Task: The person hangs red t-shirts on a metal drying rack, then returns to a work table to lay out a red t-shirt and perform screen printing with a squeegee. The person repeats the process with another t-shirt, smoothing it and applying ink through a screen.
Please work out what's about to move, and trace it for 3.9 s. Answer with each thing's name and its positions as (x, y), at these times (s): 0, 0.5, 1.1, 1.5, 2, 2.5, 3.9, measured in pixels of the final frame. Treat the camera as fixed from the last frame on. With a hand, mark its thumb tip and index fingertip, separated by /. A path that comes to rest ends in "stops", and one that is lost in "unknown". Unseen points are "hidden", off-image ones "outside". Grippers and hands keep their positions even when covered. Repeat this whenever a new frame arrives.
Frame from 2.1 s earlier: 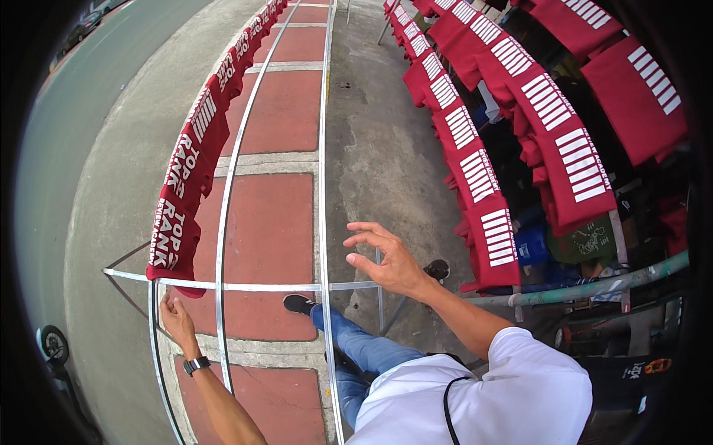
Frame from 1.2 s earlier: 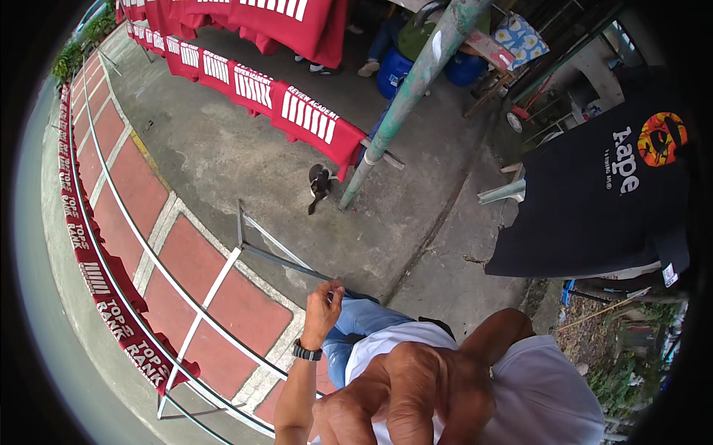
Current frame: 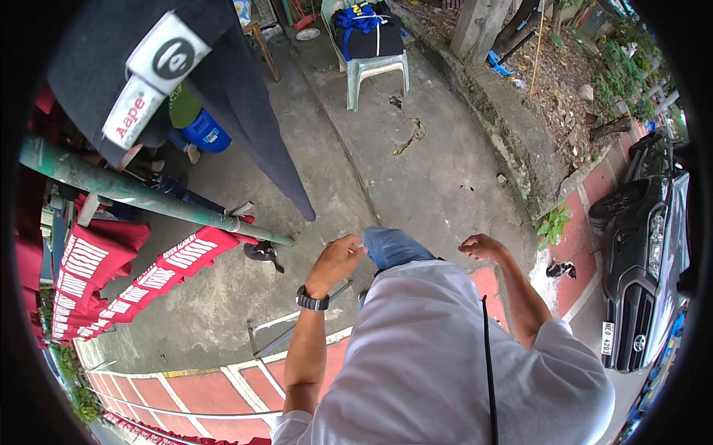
left hand: (365, 251)/(359, 242) (415, 152)/(407, 152) (358, 86)/(353, 95) (258, 132)/(257, 137) (275, 170)/(277, 178) (232, 173)/(238, 177) (103, 253)/(111, 254)
right hand: (457, 248)/(462, 249) (475, 203)/(476, 208) (493, 151)/(493, 156) (469, 162)/(473, 169) (355, 62)/(363, 67) (283, 68)/(291, 69) (141, 183)/(145, 183)

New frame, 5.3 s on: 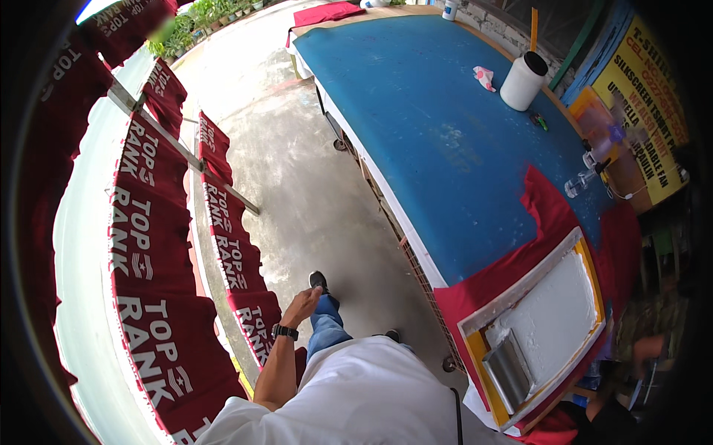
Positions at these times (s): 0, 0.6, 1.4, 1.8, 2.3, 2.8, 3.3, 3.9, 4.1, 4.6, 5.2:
red t-shirt: (329, 13) (329, 13) (329, 13) (329, 13) (327, 15) outside (275, 26) (264, 43) (269, 52) (294, 35) outside
left hand: (319, 287)/(318, 294) (271, 135)/(272, 145) (240, 137)/(239, 144) (223, 85)/(223, 89) (240, 64)/(238, 70) outside (267, 27)/(272, 28) (272, 56)/(277, 59) (279, 65)/(284, 69) (302, 17)/(303, 20) outside
right hand: (437, 365)/(435, 364) (354, 192)/(354, 200) (324, 18)/(326, 23) (348, 11)/(357, 16) (362, 1)/(367, 2) outside outside outside outside (273, 22)/(274, 25) outside

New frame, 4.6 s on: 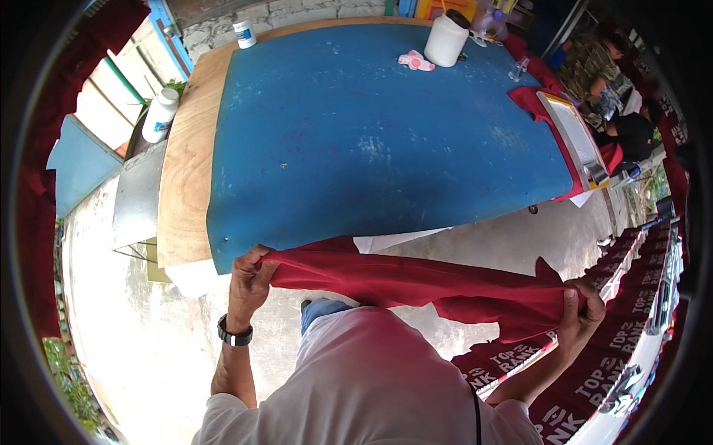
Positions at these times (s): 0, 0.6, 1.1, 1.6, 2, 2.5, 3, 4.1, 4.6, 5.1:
red t-shirt: (412, 284) (306, 135) (312, 151) (316, 173) (315, 164) (315, 173) (319, 179) (322, 127) stops
left hand: (273, 258)/(277, 257) (80, 129)/(86, 145) (240, 91)/(229, 102) (252, 104)/(245, 109) (234, 192)/(222, 182) (232, 248)/(228, 256) (232, 257)/(228, 260) (310, 107)/(287, 91) (321, 196)/(296, 178) (366, 164)/(330, 156)
right hand: (569, 291)/(571, 288) (561, 40)/(562, 40) (374, 59)/(387, 61) (369, 84)/(378, 83) (406, 172)/(419, 160) (414, 212)/(423, 221) (421, 216)/(431, 224) (337, 159)/(352, 131) (455, 229)/(456, 213) (548, 203)/(548, 195)

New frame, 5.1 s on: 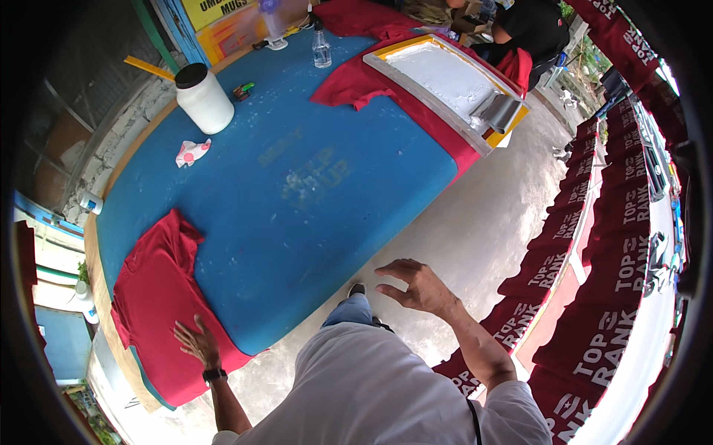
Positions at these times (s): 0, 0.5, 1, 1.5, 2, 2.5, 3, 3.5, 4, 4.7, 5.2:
red t-shirt: (362, 19) (362, 19) (362, 19) (364, 16) (362, 14) (361, 14) (365, 14) (368, 9) (372, 7) hidden hidden
left hand: (197, 316)/(175, 321) (327, 148)/(312, 136) (317, 126)/(304, 122) stops
right hand: (379, 290)/(379, 271) (478, 106)/(475, 92) (381, 26)/(383, 22) (356, 26)/(355, 21) outside outside outside outside outside unknown

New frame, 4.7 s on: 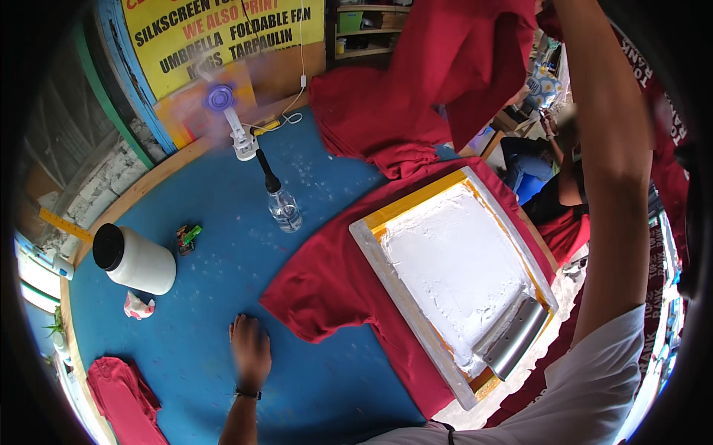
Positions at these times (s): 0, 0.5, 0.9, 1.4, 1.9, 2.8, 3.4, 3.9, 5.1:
left hand: (266, 335)/(254, 319) (240, 344)/(242, 327) unknown

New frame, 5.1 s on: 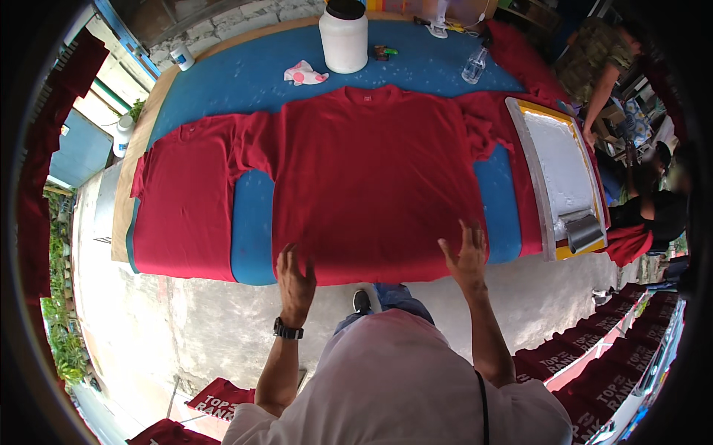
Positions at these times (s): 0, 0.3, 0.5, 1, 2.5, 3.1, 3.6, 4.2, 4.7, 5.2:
metal squeegee: (582, 230) (582, 230) (582, 230) (582, 230) (582, 230) (579, 220) (583, 201) (591, 236) (565, 151) (553, 117)
left hand: (310, 259)/(300, 244) (374, 189)/(360, 162) (365, 135)/(337, 111) (353, 138)/(330, 118) (558, 257)/(562, 230) (570, 240)/(580, 219) (578, 208)/(579, 197) (584, 241)/(590, 228) (561, 155)/(568, 147) (548, 120)/(551, 111)
right hand: (442, 244)/(462, 222) (379, 190)/(394, 158) (385, 140)/(406, 115) (382, 153)/(404, 128) (515, 315)/(515, 312) (591, 247)/(601, 227) (590, 242)/(595, 217) (594, 244)/(600, 217) stops

